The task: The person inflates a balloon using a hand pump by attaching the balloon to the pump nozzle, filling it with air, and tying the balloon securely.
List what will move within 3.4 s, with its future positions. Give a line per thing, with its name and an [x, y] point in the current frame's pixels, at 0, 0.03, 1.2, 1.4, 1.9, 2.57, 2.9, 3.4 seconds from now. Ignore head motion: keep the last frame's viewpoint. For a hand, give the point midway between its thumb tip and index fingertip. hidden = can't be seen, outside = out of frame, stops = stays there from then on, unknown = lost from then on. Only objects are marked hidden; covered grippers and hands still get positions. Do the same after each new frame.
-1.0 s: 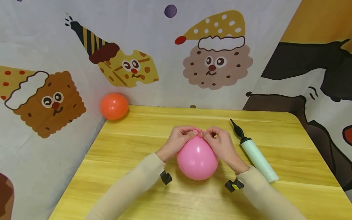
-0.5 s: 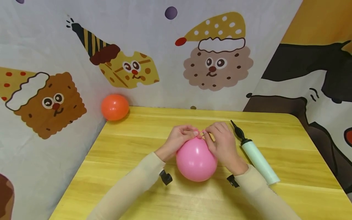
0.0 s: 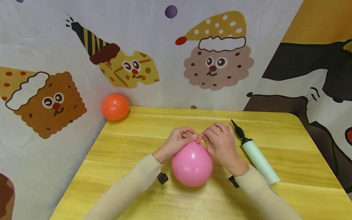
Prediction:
pink balloon: [192, 164] [192, 164] [190, 161] [191, 160] [192, 159] [193, 154] [193, 147] [185, 141]
left hand: [199, 137] [199, 137] [195, 135] [194, 134] [194, 134] [185, 128] [179, 131] [175, 137]
right hand: [204, 136] [203, 136] [202, 141] [201, 141] [197, 141] [203, 147] [204, 142] [202, 139]

